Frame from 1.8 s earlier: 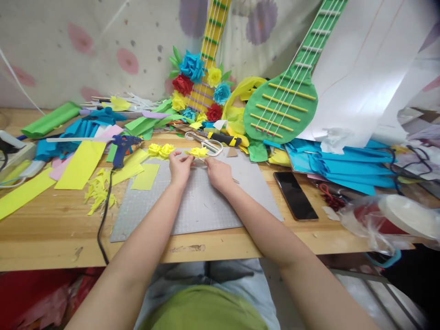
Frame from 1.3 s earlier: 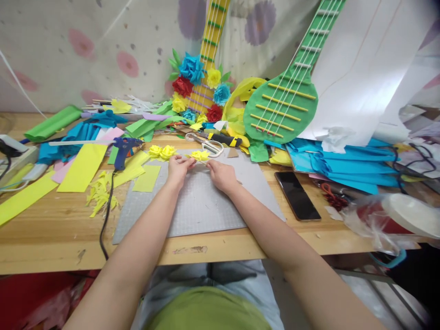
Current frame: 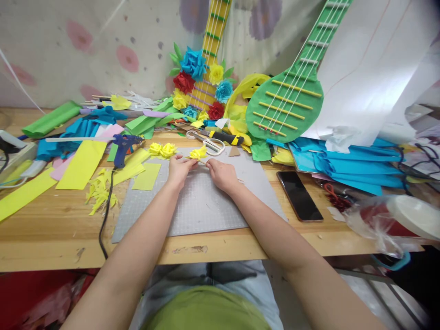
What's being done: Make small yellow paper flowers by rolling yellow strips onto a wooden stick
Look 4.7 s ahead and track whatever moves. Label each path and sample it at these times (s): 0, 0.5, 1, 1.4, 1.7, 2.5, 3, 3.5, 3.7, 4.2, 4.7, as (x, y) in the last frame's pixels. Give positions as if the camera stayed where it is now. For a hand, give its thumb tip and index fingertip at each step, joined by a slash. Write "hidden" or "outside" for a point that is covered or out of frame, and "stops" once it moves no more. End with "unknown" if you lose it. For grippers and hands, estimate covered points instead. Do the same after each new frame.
small yellow paper flower: (198, 154) (198, 152) (198, 153) (196, 151) (189, 148) (199, 166) (193, 166) (196, 165) (206, 153) stops
thin wooden stick: (206, 164) (206, 163) (205, 164) (205, 163) (206, 164) (210, 162) (204, 169) (204, 168) (215, 161) (215, 164) (208, 168)
left hand: (196, 160)/(182, 155) (196, 160)/(181, 155) (196, 160)/(182, 155) (194, 157)/(180, 154) (187, 155)/(173, 152) (192, 161)/(184, 152) (177, 150)/(174, 151) (177, 153)/(173, 151) (188, 157)/(180, 153) (205, 161)/(194, 159) (198, 156)/(197, 158)
right hand: (208, 166)/(207, 165) (207, 165)/(206, 165) (206, 166)/(206, 165) (206, 166)/(206, 165) (210, 168)/(210, 167) (210, 169)/(211, 166) (197, 170)/(204, 169) (203, 168)/(204, 165) (211, 160)/(214, 157) (213, 163)/(214, 160) (212, 167)/(209, 166)

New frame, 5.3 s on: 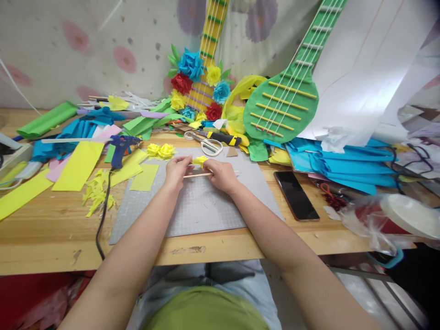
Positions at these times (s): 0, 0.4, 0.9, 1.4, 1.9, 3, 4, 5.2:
thin wooden stick: (205, 174) (206, 171) (211, 166) (212, 164) (211, 166) (208, 163) stops
left hand: (193, 156)/(189, 158) (196, 158)/(190, 157) (198, 159)/(189, 149) (197, 159)/(190, 152) (197, 159)/(189, 152) (196, 160)/(188, 154) (193, 155)/(180, 162) (194, 161)/(189, 157)
right hand: (209, 171)/(204, 172) (212, 169)/(206, 169) (205, 164)/(207, 166) (209, 165)/(210, 169) (203, 163)/(214, 162) (205, 162)/(210, 168) (203, 166)/(206, 168) (206, 166)/(209, 167)

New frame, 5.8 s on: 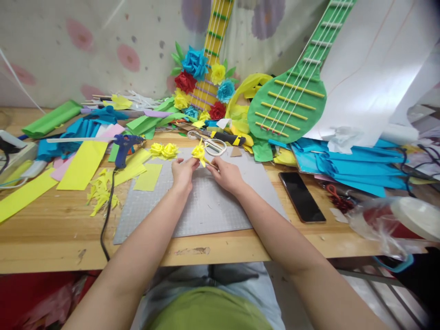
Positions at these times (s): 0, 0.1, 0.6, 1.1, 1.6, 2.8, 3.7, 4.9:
right hand: (208, 166)/(212, 167) (210, 167)/(212, 167) (210, 166)/(211, 171) (209, 167)/(210, 169) (207, 167)/(209, 169) (207, 167)/(209, 170) (206, 168)/(209, 170) (215, 176)/(217, 175)

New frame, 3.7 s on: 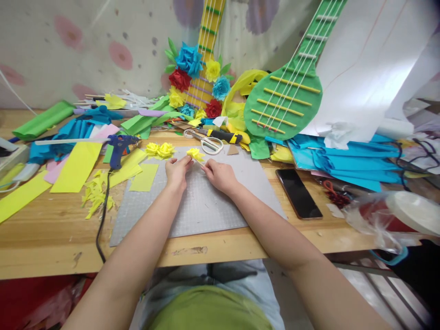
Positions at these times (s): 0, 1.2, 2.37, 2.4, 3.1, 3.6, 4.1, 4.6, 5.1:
small yellow paper flower: (195, 155) (190, 153) (211, 157) (211, 157) (209, 155) (211, 155) (210, 159) stops
left hand: (190, 157)/(176, 157) (185, 155)/(172, 157) (208, 162)/(200, 164) (208, 162)/(200, 165) (210, 164)/(197, 162) (207, 163)/(199, 163) (204, 164)/(192, 159) (203, 162)/(193, 156) (202, 157)/(193, 158)
right hand: (203, 168)/(206, 169) (211, 175)/(214, 174) (214, 166)/(215, 166) (214, 166)/(214, 166) (213, 166)/(214, 167) (213, 167)/(213, 166) (210, 169)/(209, 169) stops

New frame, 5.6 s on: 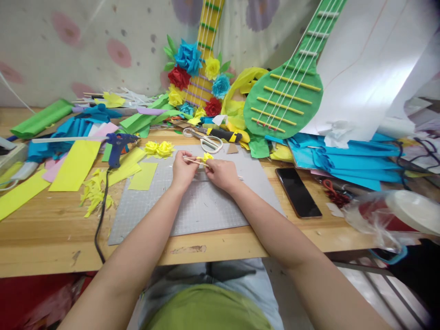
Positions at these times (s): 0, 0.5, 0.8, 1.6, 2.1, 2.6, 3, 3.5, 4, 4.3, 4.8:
small yellow paper flower: (206, 158) (206, 157) (206, 157) (203, 150) (204, 149) (204, 147) (202, 148) (199, 148) (199, 148) (199, 151) (198, 153)
thin wooden stick: (197, 161) (196, 164) (197, 163) (206, 158) (206, 159) (205, 158) (204, 160) stops
left hand: (201, 161)/(191, 156) (201, 159)/(190, 157) (202, 159)/(189, 156) (197, 158)/(190, 150) (198, 157)/(191, 150) (197, 156)/(191, 150) (197, 157)/(190, 152) (195, 155)/(181, 156) (195, 155)/(185, 155) (195, 157)/(183, 156) (195, 159)/(182, 158)

